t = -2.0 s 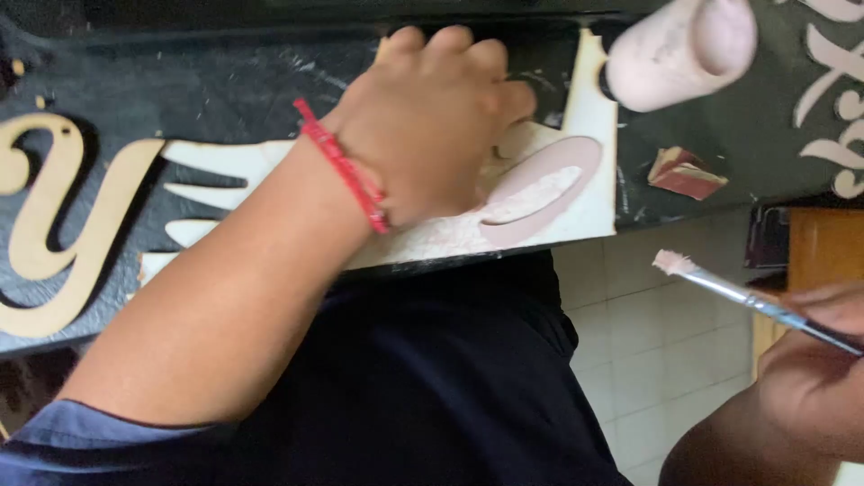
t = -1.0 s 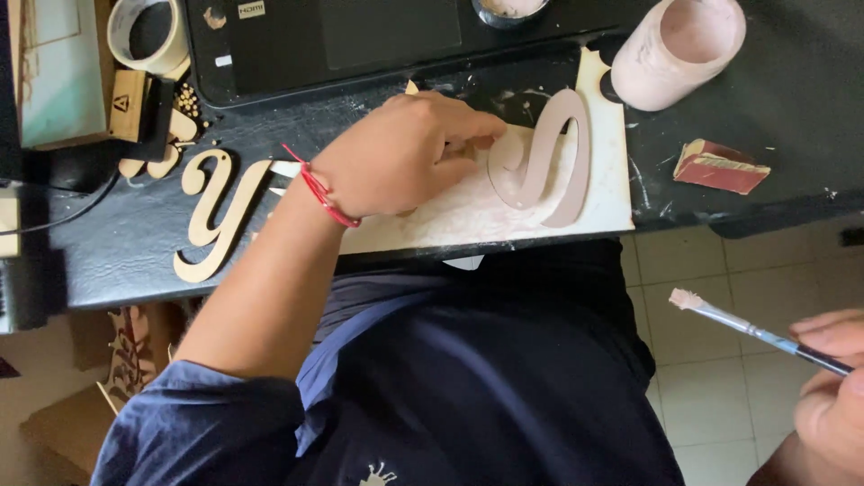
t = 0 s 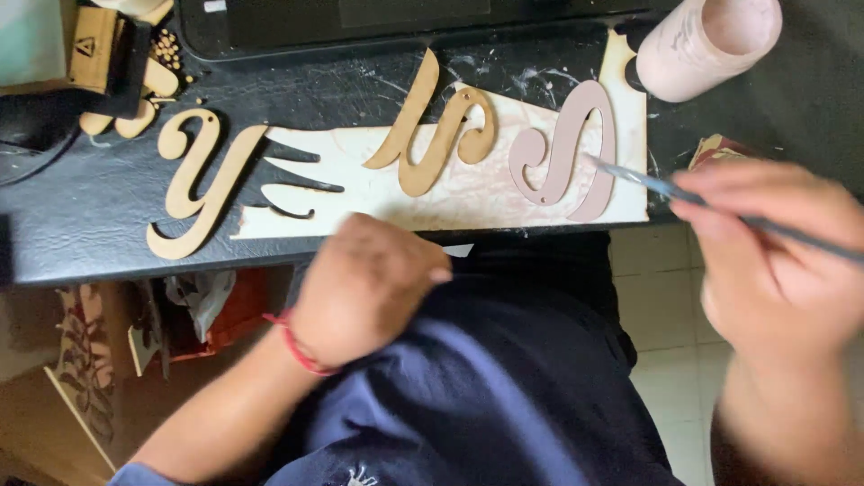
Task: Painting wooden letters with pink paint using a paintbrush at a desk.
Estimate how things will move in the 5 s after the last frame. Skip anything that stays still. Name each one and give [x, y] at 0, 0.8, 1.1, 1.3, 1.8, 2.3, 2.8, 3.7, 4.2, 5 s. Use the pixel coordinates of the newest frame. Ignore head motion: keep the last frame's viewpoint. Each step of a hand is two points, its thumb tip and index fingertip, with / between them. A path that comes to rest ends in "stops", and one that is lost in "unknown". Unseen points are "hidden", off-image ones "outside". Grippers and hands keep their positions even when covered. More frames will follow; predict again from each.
paintbrush with dark handle: [743, 216] [654, 58] [664, 37] [656, 52] [640, 120] [557, 238] [600, 227] [641, 180] [827, 163] outside
pink painted wooden letter: [564, 149] [564, 149] [564, 149] [564, 149] [564, 149] [564, 149] [564, 149] [564, 149] [564, 149] [582, 140]
left hand: [453, 269]/[445, 273] [517, 276]/[525, 226] [513, 268]/[523, 223] [511, 266]/[524, 223] [510, 267]/[521, 224] [507, 262]/[523, 222] [504, 269]/[520, 228] [504, 269]/[520, 226] [499, 269]/[508, 238] [582, 141]/[581, 94]
right hand: [695, 195]/[716, 197] [604, 72]/[632, 44] [620, 43]/[650, 26] [603, 53]/[644, 40] [595, 97]/[615, 106] [533, 215]/[538, 227] [564, 200]/[585, 215] [587, 165]/[615, 169] outside outside

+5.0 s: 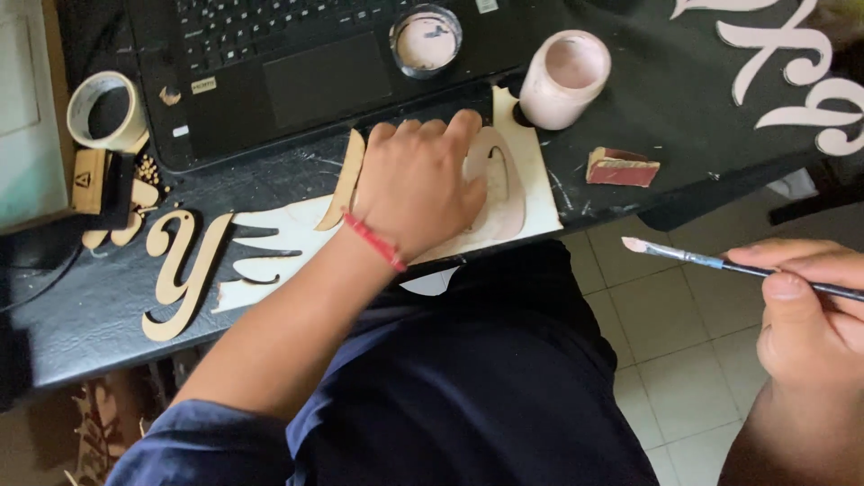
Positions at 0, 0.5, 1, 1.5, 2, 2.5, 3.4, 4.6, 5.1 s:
paintbrush with dark handle: [756, 271] [754, 282] [779, 128] outside [647, 22] [646, 4] outside [612, 88] [542, 185]
pink painted wooden letter: [486, 173] [504, 176] stops
wooden script letter U: [348, 182] [348, 182] [370, 188] [375, 214] [375, 212] [372, 212] [373, 211] [350, 219] [355, 238]
left hand: [474, 174]/[464, 140] [481, 161]/[500, 101] [386, 233]/[357, 189] [363, 264]/[357, 218] [361, 261]/[360, 223] [361, 261]/[361, 225] [359, 262]/[354, 226] [339, 274]/[332, 260] [335, 294]/[323, 258]
right hand: [783, 270]/[788, 270] [771, 282]/[780, 280] [828, 157]/[818, 132] [619, 4]/[646, 13] [599, 27]/[626, 30] [607, 13]/[640, 24] outside/[650, 21] [671, 81]/[627, 97] [545, 175]/[565, 164]

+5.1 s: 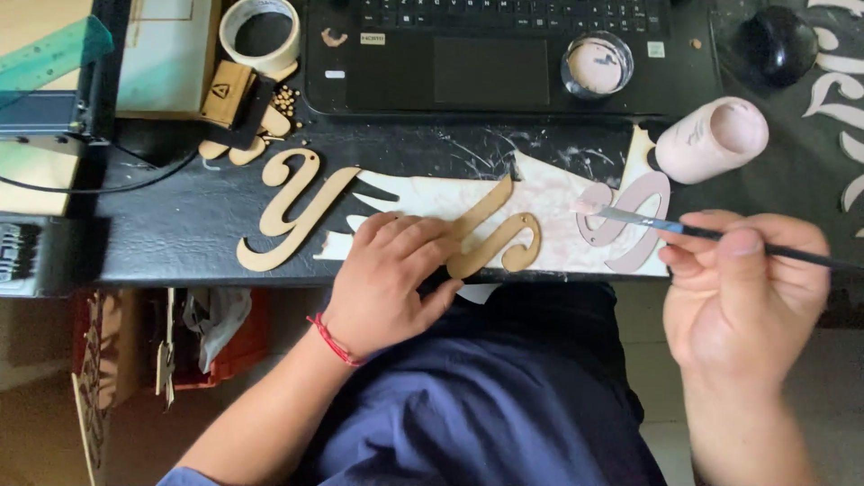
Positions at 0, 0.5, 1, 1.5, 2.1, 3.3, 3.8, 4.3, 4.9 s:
paintbrush with dark handle: [722, 238] [654, 250] [642, 240] [585, 201] [596, 148] [604, 155] [632, 127] [638, 123] [667, 143]
wooden script letter U: [486, 232] [486, 220] [486, 216] [477, 220] [477, 219] [475, 234] [475, 230] [473, 232] [469, 236]
left hand: [462, 281]/[459, 243] [468, 270]/[461, 248] [463, 269]/[464, 246] [456, 293]/[467, 262] [452, 292]/[463, 262] [462, 272]/[430, 259] [460, 271]/[431, 253] [458, 272]/[429, 256] [465, 284]/[434, 247]
right hand: [742, 231]/[746, 224] [638, 236]/[640, 238] [642, 226]/[650, 232] [560, 194]/[573, 190] [555, 149]/[579, 135] [571, 156]/[593, 149] [593, 130]/[615, 126] [592, 127]/[615, 124] [612, 153]/[618, 150]

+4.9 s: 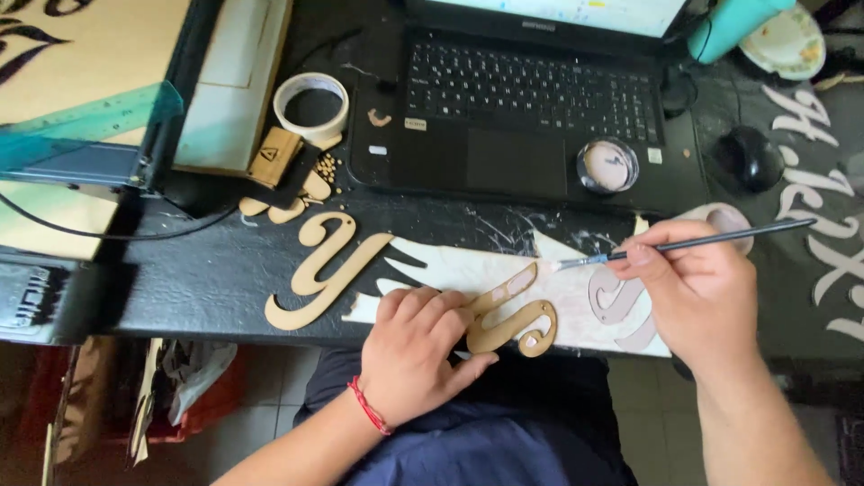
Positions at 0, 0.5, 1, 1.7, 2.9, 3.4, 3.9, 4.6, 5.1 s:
paintbrush with dark handle: [682, 244] [639, 242] [647, 237] [647, 243] [643, 289] [673, 305] [636, 310] [584, 282] [579, 283]
left hand: [498, 358]/[468, 319] [498, 356]/[468, 322] [496, 354]/[466, 321] [496, 353]/[462, 326] [494, 355]/[461, 330] [494, 354]/[462, 330] [480, 368]/[470, 343] [473, 353]/[475, 336] [473, 359]/[480, 341]
right hand: [632, 247]/[637, 245] [592, 248]/[603, 248] [600, 241]/[612, 240] [601, 245]/[611, 245] [599, 276]/[607, 279] [618, 283]/[638, 290] [572, 291]/[585, 292] [530, 271]/[547, 274] [520, 272]/[540, 277]

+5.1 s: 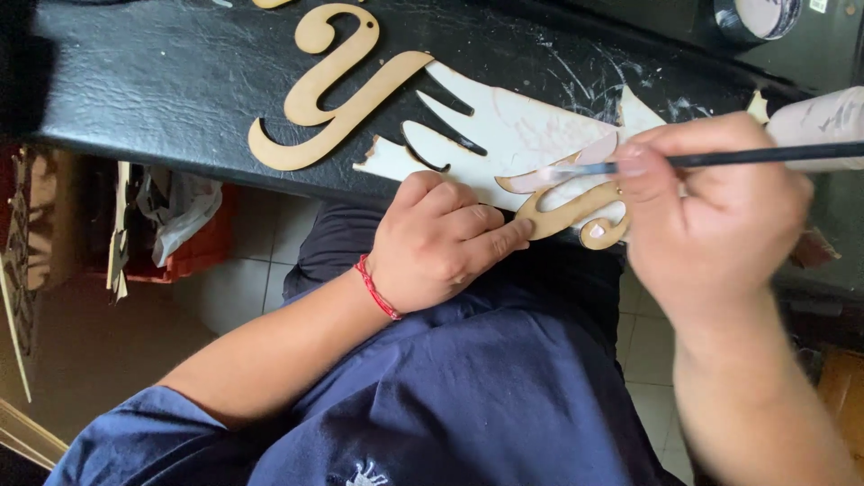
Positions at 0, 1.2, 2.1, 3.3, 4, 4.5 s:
paintbrush with dark handle: [709, 159] [838, 199] [689, 115] [753, 25] [665, 36] [795, 96]
wooden script letter U: [567, 192] [572, 169] [579, 184] stops
left hand: [520, 243]/[533, 222] [517, 177]/[502, 176] [532, 171]/[527, 178] [528, 176]/[522, 184] stops
right hand: [621, 134]/[643, 146] [835, 194]/[848, 192] [639, 118]/[644, 122] [664, 64]/[659, 68] [618, 71]/[619, 69] [688, 86]/[691, 91]

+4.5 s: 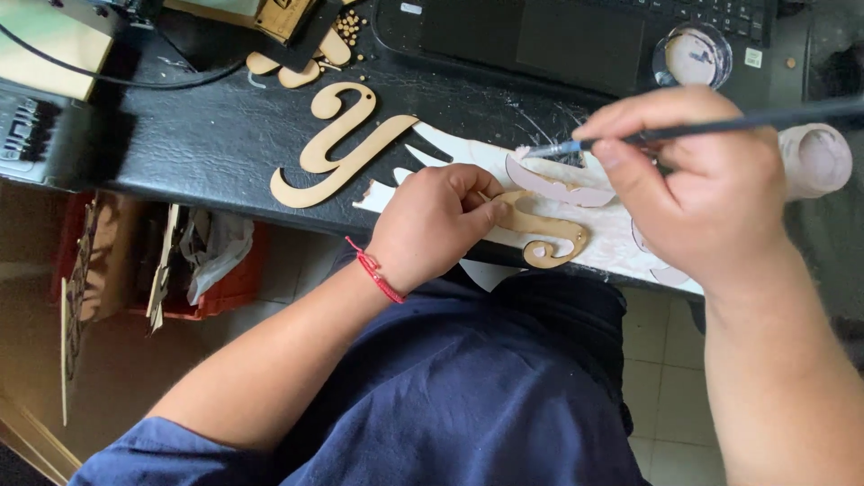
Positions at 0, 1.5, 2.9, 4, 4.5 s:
paintbrush with dark handle: [682, 131] [701, 178] [776, 178] [760, 217] [753, 217]
right hand: [603, 127]/[607, 130] [630, 177]/[634, 173] [681, 175]/[685, 174] [662, 194]/[672, 194] [657, 193]/[668, 198]

